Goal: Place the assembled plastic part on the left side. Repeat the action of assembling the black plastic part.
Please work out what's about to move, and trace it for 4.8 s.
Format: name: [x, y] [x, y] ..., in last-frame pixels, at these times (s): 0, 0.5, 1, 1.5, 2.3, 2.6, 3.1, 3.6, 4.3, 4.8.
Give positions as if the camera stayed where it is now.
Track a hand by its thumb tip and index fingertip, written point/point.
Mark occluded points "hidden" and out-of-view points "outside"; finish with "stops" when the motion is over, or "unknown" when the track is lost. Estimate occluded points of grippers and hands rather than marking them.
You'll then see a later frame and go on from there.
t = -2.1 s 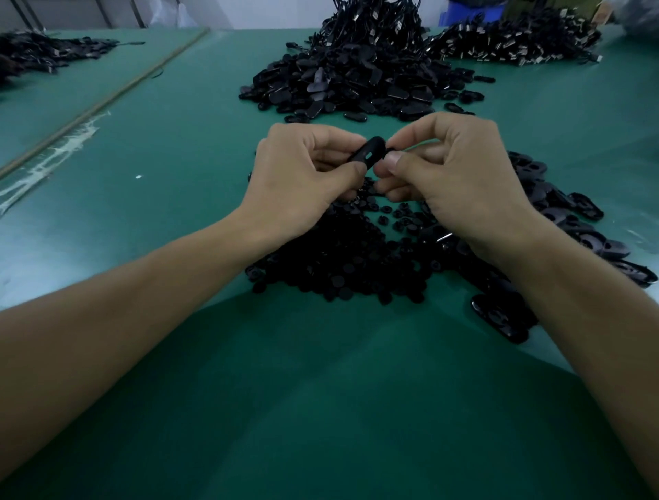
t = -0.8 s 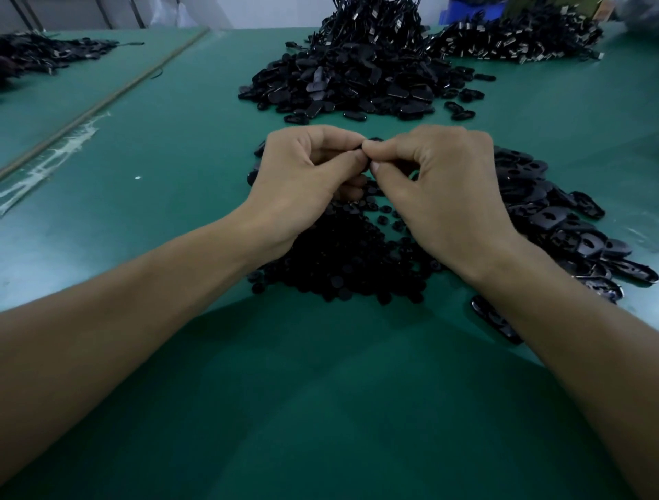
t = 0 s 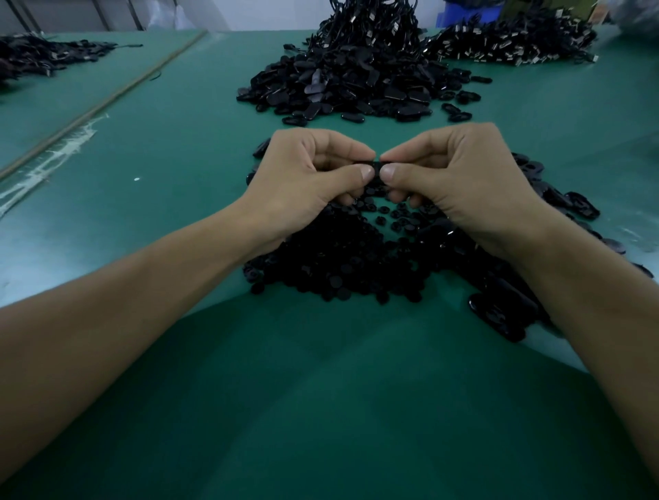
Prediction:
black oval plastic shell: [377, 170] [377, 174] [375, 176] [327, 153] [276, 156] hidden hidden hidden hidden hidden
black oval plastic shell: hidden hidden hidden hidden [427, 171] [383, 160] [368, 170] [374, 166] [349, 152] [355, 162]
left hand: [366, 176]/[369, 164] [368, 181]/[371, 169] [366, 180]/[366, 175] [320, 153]/[325, 146] [293, 154]/[290, 140] [367, 140]/[359, 173] [360, 187]/[363, 167] [360, 166]/[361, 162] [340, 161]/[340, 146] [345, 167]/[347, 153]
right hand: [382, 173]/[382, 166] [381, 176]/[384, 174] [381, 176]/[381, 172] [424, 180]/[411, 170] [416, 182]/[419, 161] [375, 163]/[373, 161] [382, 166]/[383, 148] [391, 157]/[389, 156] [366, 214]/[371, 218] [392, 172]/[389, 173]

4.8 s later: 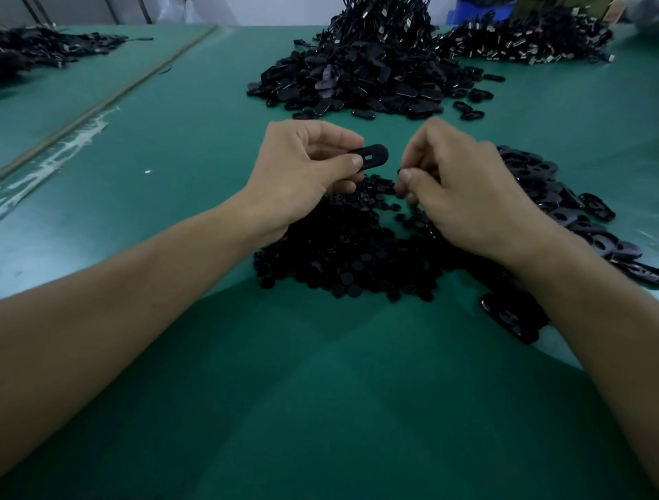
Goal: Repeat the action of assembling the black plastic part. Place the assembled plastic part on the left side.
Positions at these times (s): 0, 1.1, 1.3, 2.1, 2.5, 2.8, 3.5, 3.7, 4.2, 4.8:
black oval plastic shell: [368, 158] [383, 160] [383, 157] [388, 161] [370, 168] [380, 171] [385, 178] [389, 179] [386, 183] [295, 151]
small round black button: [401, 172] [399, 152] [393, 155] hidden hidden hidden hidden hidden hidden hidden
left hand: [357, 163]/[359, 149] [369, 167]/[374, 153] [378, 170]/[383, 149] [384, 173]/[394, 151] [372, 176]/[383, 159] [382, 182]/[383, 151] [384, 191]/[379, 160] [385, 191]/[381, 166] [374, 188]/[367, 171] [305, 149]/[300, 146]
right hand: [405, 169]/[402, 170] [398, 157]/[403, 155] [396, 159]/[398, 155] [392, 161]/[401, 154] [389, 173]/[386, 163] [391, 171]/[389, 164] [391, 180]/[400, 180] [396, 180]/[402, 181] [401, 174]/[389, 170] [438, 183]/[439, 199]

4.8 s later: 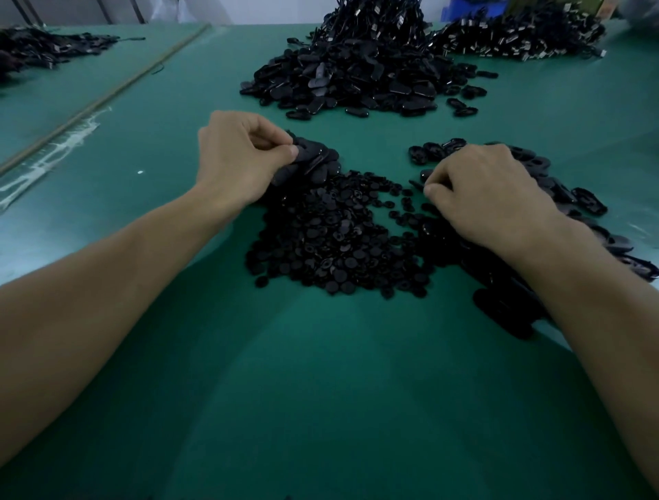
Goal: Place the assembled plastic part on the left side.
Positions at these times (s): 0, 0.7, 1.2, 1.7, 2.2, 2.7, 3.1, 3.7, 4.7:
black oval plastic shell: hidden [387, 156] [372, 158] [360, 150] [362, 154] [359, 160] stops
small round black button: hidden hidden hidden hidden hidden [376, 181] [375, 171] stops
left hand: [298, 147]/[293, 144] [369, 153]/[370, 146] [360, 160]/[362, 148] [349, 148]/[349, 146] [350, 161]/[350, 149] [349, 172]/[349, 155] [351, 171]/[352, 154] stops
right hand: [431, 180]/[433, 196] [399, 152]/[378, 137] [391, 154]/[389, 147] [385, 199]/[383, 207] [375, 204]/[374, 204] [377, 179]/[377, 173] [375, 169]/[373, 169] [379, 166]/[381, 165] [376, 168]/[372, 160]

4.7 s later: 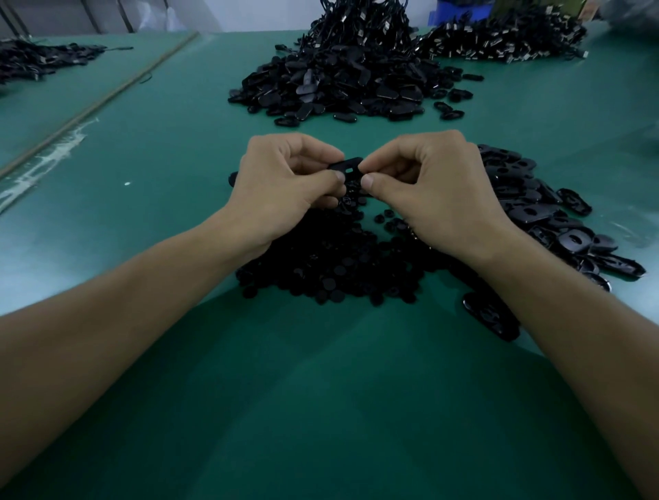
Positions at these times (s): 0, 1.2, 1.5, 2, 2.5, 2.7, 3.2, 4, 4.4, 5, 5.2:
small round black button: [362, 174] [377, 164] [384, 160] [363, 179] [366, 177] [367, 177] hidden hidden hidden hidden hidden
left hand: [342, 181]/[340, 165] [356, 181]/[355, 164] [352, 177]/[353, 162] [353, 179]/[351, 162] [353, 181]/[352, 164] [359, 184]/[358, 164] [363, 184]/[364, 164] [359, 182]/[360, 163] [357, 179]/[361, 165] [356, 178]/[357, 155] [357, 180]/[353, 160]
right hand: [362, 176]/[358, 168] [374, 172]/[381, 164] [385, 168]/[378, 153] [362, 183]/[361, 173] [380, 165]/[355, 146] [367, 175]/[366, 166] [369, 167]/[360, 165] [365, 166]/[355, 160] [365, 173]/[366, 167] [365, 172]/[363, 159] [365, 173]/[368, 166]

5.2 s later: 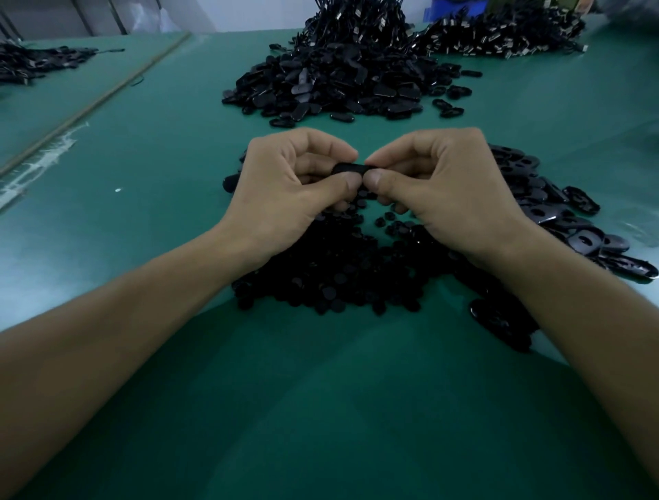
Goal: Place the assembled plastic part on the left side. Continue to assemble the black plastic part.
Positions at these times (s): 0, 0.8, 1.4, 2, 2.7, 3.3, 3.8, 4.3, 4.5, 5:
black oval plastic shell: [354, 170] [356, 175] [298, 146] [259, 168] hidden hidden hidden hidden hidden hidden
black oval plastic shell: hidden hidden hidden hidden [423, 157] [359, 166] [362, 164] [341, 157] [341, 161] [340, 164]
left hand: [356, 183]/[352, 162] [356, 190]/[354, 171] [295, 147]/[296, 128] [283, 164]/[278, 154] [340, 158]/[337, 135] [352, 177]/[353, 161] [347, 164]/[345, 156] [326, 156]/[330, 147] stops
right hand: [364, 175]/[367, 168] [364, 180]/[370, 180] [419, 190]/[425, 178] [437, 192]/[446, 185] [387, 148]/[378, 147] [373, 156]/[374, 155] [374, 158]/[367, 154] [351, 219]/[349, 220] [349, 218]/[350, 217] [367, 188]/[369, 193]

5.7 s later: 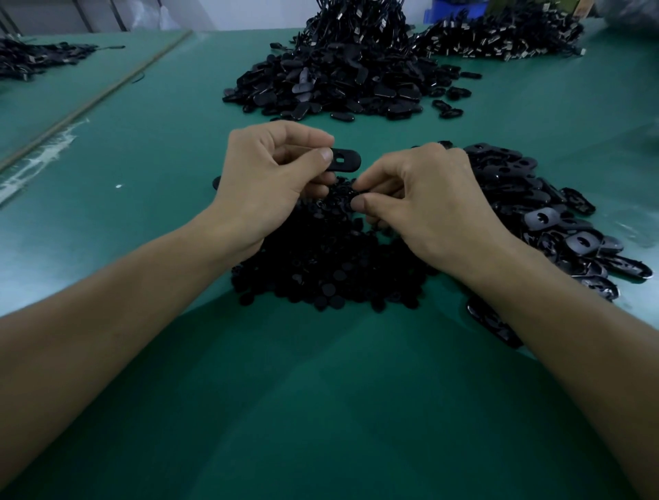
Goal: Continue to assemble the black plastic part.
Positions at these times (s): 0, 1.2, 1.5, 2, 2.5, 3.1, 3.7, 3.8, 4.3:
black oval plastic shell: [339, 160] [352, 173] [360, 173] [357, 177] [355, 170] [359, 181] [357, 183] [357, 183] [294, 157]
small round black button: [354, 193] [363, 175] hidden hidden hidden hidden hidden hidden hidden
left hand: [327, 153]/[330, 146] [353, 179]/[357, 164] [357, 181]/[361, 163] [356, 187]/[363, 169] [354, 179]/[353, 157] [358, 190]/[356, 176] [356, 189]/[350, 180] [354, 184]/[349, 176] [297, 158]/[293, 136]
right hand: [353, 201]/[351, 190] [363, 172]/[359, 172] [369, 167]/[373, 158] [365, 175]/[383, 172] [363, 176]/[359, 160] [364, 183]/[369, 180] [359, 187]/[362, 182] [368, 176]/[358, 174] [440, 195]/[444, 192]

